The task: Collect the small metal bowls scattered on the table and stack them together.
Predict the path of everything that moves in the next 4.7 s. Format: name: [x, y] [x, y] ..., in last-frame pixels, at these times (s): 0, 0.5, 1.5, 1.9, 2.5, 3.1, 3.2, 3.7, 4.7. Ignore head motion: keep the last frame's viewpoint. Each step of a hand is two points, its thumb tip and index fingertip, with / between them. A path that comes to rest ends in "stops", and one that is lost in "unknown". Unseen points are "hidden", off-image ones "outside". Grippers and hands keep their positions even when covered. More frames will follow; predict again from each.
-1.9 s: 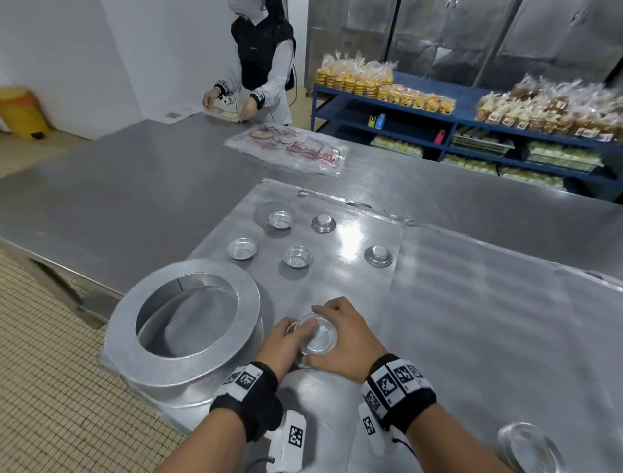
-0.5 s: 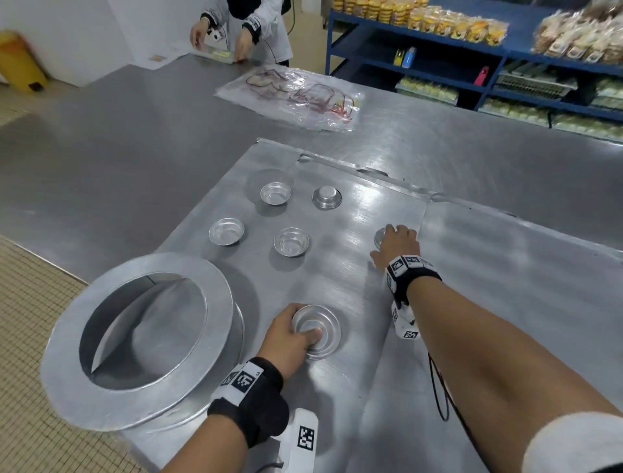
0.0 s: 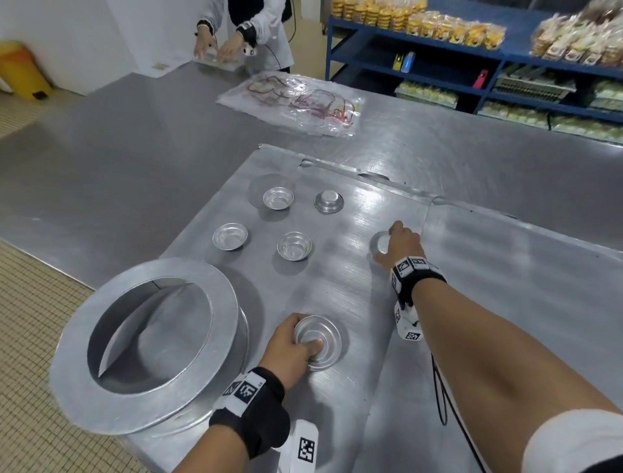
stack of small metal bowls: [318, 341] [309, 361] [276, 380] [263, 365] [239, 308] [209, 270] [210, 270] [210, 272] [187, 275]
small metal bowl: [384, 244] [344, 294] [229, 443] hidden hidden hidden hidden hidden hidden
small metal bowl: [294, 247] [294, 247] [294, 247] [294, 247] [294, 247] [290, 242] [291, 243] [266, 232] [190, 271]
left hand: [317, 346]/[317, 326] [314, 350]/[312, 345] [268, 385]/[280, 360] [255, 375]/[268, 346] [237, 313]/[241, 298] [200, 272]/[217, 259] [200, 272]/[217, 259] [207, 263]/[219, 256] [187, 278]/[194, 262]
right hand: [373, 251]/[393, 234] [333, 298]/[360, 262] [271, 423]/[291, 375] [289, 402]/[282, 338] [299, 284]/[304, 269] [266, 248]/[295, 239] [267, 246]/[293, 245] [240, 248]/[266, 214] [183, 306]/[183, 248]

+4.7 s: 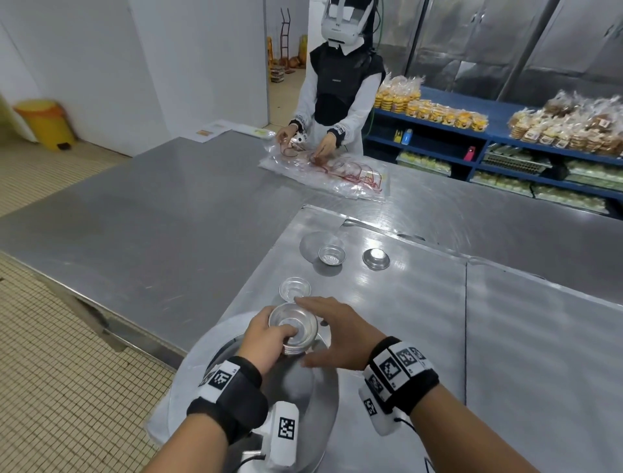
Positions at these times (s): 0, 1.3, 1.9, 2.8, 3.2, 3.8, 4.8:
stack of small metal bowls: [293, 329] [276, 331] [341, 352] [335, 329] [310, 303] [306, 298] [339, 336]
small metal bowl: [295, 290] [307, 280] [361, 318] [334, 325] hidden hidden hidden
small metal bowl: [331, 256] [331, 256] [331, 256] [331, 256] [331, 256] [329, 256] [361, 302]
left hand: [298, 332]/[295, 316] [277, 335]/[276, 318] [350, 309]/[345, 320] [334, 331]/[335, 318] [311, 304]/[309, 295] [303, 301]/[305, 294] [340, 291]/[340, 307]
right hand: [300, 359]/[294, 303] [298, 302]/[308, 265] [350, 351]/[353, 296] [349, 365]/[343, 298] [335, 290]/[340, 271] [322, 259]/[335, 250] [351, 325]/[356, 282]

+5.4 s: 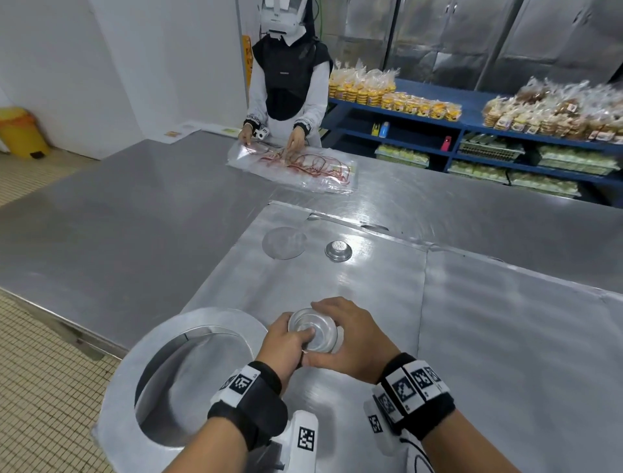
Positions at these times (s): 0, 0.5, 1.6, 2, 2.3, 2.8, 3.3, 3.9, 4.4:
stack of small metal bowls: [312, 332] [319, 339] [306, 313] [321, 330] [339, 351] [392, 387] [406, 391] outside outside
small metal bowl: [339, 251] [339, 251] [338, 255] [345, 265] [363, 296] [395, 366] [404, 385] hidden hidden
left hand: [312, 332]/[311, 322] [317, 340]/[321, 323] [304, 316]/[309, 301] [319, 332]/[322, 317] [343, 342]/[343, 337] [393, 356]/[398, 362] [404, 392]/[408, 374] outside/[480, 463] outside
right hand: [302, 364]/[307, 307] [348, 323]/[340, 294] [332, 263]/[345, 247] [335, 277]/[349, 250] [351, 311]/[373, 277] [393, 397]/[416, 352] [423, 438]/[432, 378] outside outside

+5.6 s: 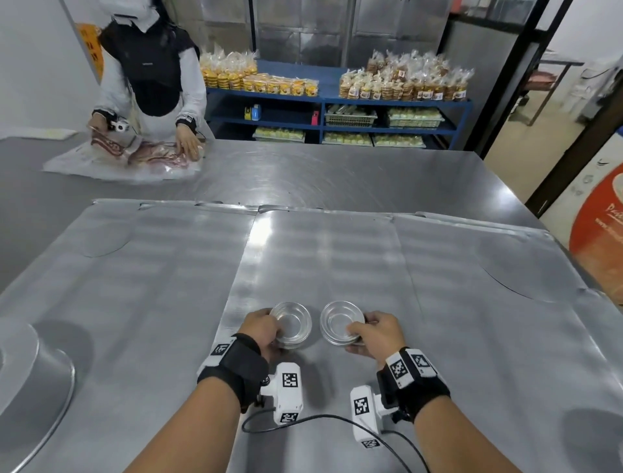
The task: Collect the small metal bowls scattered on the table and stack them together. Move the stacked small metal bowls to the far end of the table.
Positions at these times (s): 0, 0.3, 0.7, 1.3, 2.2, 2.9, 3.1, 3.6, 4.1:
stack of small metal bowls: [290, 324] [285, 263] [285, 207] [297, 193] stops
stack of small metal bowls: [342, 323] [331, 267] [321, 213] [320, 193] stops
large ring-shaped metal pan: [24, 390] [24, 390] [24, 390] [24, 390] [24, 390] [24, 390] [24, 390] outside [20, 385]
left hand: [276, 336]/[289, 319] [278, 273]/[284, 260] [281, 215]/[281, 207] [295, 197]/[291, 196] [295, 190]/[288, 194] [195, 263]/[191, 267] [121, 305]/[120, 296] outside outside
right hand: [346, 331]/[352, 325] [334, 274]/[340, 269] [322, 217]/[328, 214] [323, 192]/[329, 197] [323, 194]/[331, 196] [235, 268]/[242, 262] [164, 309]/[176, 300] outside/[30, 361] outside/[62, 336]

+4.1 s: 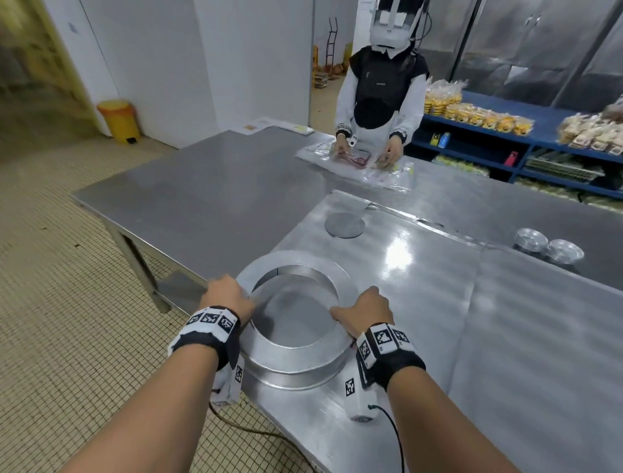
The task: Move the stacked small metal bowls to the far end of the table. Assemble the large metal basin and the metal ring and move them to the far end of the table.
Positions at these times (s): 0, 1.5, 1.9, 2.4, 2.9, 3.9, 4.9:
large ring-shaped metal pan: [295, 317] [532, 424] [524, 451] [516, 458] [528, 467] hidden hidden
left hand: [256, 304]/[232, 297] [484, 349]/[487, 332] [463, 391]/[486, 359] [457, 399]/[478, 368] [590, 406]/[566, 372] outside outside
right hand: [332, 312]/[362, 300] outside outside outside outside outside outside

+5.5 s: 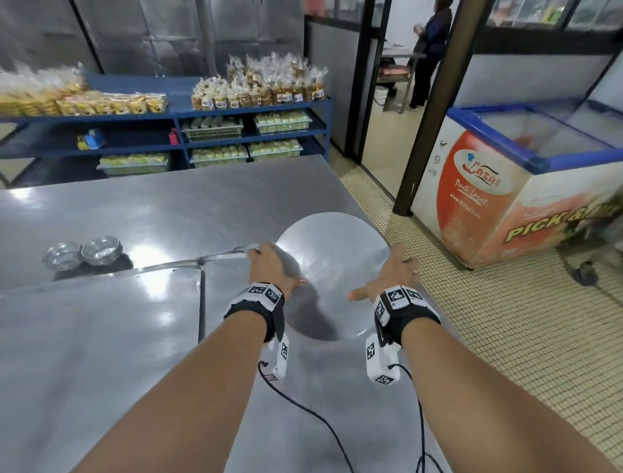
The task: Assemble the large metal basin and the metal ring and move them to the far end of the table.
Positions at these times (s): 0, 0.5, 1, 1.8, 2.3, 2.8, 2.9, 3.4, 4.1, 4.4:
large ring-shaped metal pan: hidden outside outside outside outside outside outside outside [59, 357] [125, 259]
large flat metal disc: [331, 276] [103, 322] outside outside outside outside outside outside [22, 380] [108, 268]
left hand: [305, 278]/[269, 251] [51, 334]/outside outside outside outside outside outside outside outside [58, 315]/[54, 316]
right hand: [347, 296]/[395, 252] [127, 364]/[213, 290] outside outside outside outside outside outside [102, 415]/[128, 374] [163, 297]/[179, 272]

